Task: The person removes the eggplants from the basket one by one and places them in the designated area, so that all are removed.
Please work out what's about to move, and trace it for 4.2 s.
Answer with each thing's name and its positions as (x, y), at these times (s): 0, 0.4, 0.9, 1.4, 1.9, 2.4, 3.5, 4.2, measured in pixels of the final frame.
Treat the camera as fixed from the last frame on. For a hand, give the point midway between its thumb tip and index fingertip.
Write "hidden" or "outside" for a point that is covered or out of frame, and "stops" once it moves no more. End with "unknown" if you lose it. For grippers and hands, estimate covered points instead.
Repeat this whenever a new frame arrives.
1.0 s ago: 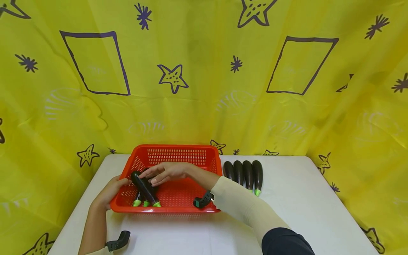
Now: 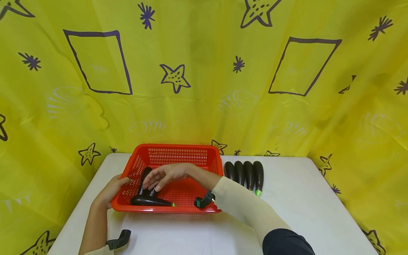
dark purple eggplant: (152, 201) (153, 202) (154, 201) (157, 202) (167, 201) (167, 196) (179, 174) (191, 164)
right hand: (153, 187) (159, 190) (160, 196) (161, 199) (163, 201) (161, 193) (176, 160) (192, 150)

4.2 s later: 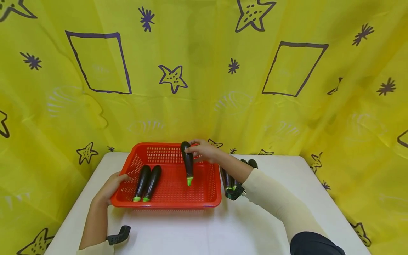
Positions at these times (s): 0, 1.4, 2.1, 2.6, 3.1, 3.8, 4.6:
dark purple eggplant: (188, 161) (230, 154) (246, 160) (255, 164) (262, 169) (265, 174) (262, 176)
right hand: (189, 149) (235, 139) (249, 147) (259, 152) (266, 156) (270, 163) (269, 166)

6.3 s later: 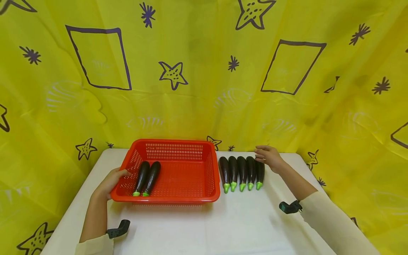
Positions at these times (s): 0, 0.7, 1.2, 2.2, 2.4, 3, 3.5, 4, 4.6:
right hand: (259, 148) (242, 147) (228, 146) (201, 145) (197, 145) (188, 147) (183, 149) (177, 152) (171, 157)

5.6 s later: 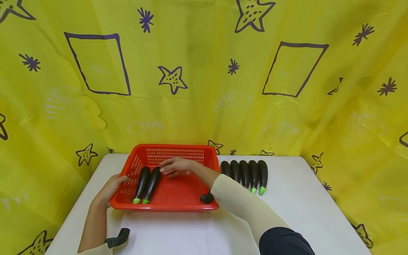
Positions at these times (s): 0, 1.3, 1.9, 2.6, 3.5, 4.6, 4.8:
dark purple eggplant: (153, 184) (155, 184) (159, 179) (166, 175) (175, 172) (192, 166) (197, 164)
left hand: (132, 178) (133, 178) (132, 178) (133, 178) (133, 177) (130, 170) (130, 170)
right hand: (163, 169) (162, 173) (163, 165) (169, 162) (178, 159) (196, 152) (202, 150)

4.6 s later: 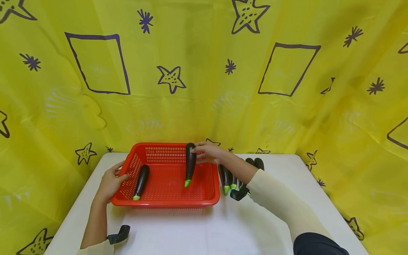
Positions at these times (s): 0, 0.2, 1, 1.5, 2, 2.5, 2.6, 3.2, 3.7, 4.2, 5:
dark purple eggplant: (190, 164) (195, 161) (222, 155) (239, 159) (251, 162) (261, 167) (263, 167) (269, 171) stops
right hand: (195, 150) (200, 148) (229, 145) (244, 149) (257, 152) (266, 154) (268, 155) (274, 160) (277, 163) (274, 162) (276, 157)

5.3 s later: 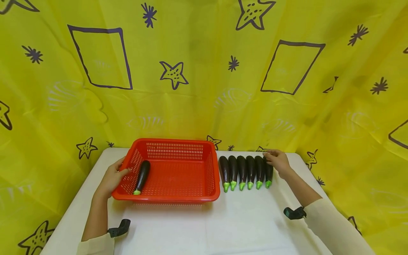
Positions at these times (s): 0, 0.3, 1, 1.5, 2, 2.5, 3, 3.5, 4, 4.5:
right hand: (268, 152) (256, 151) (232, 150) (212, 150) (194, 152) (179, 150) (172, 150) (165, 152) (160, 157) (151, 163)

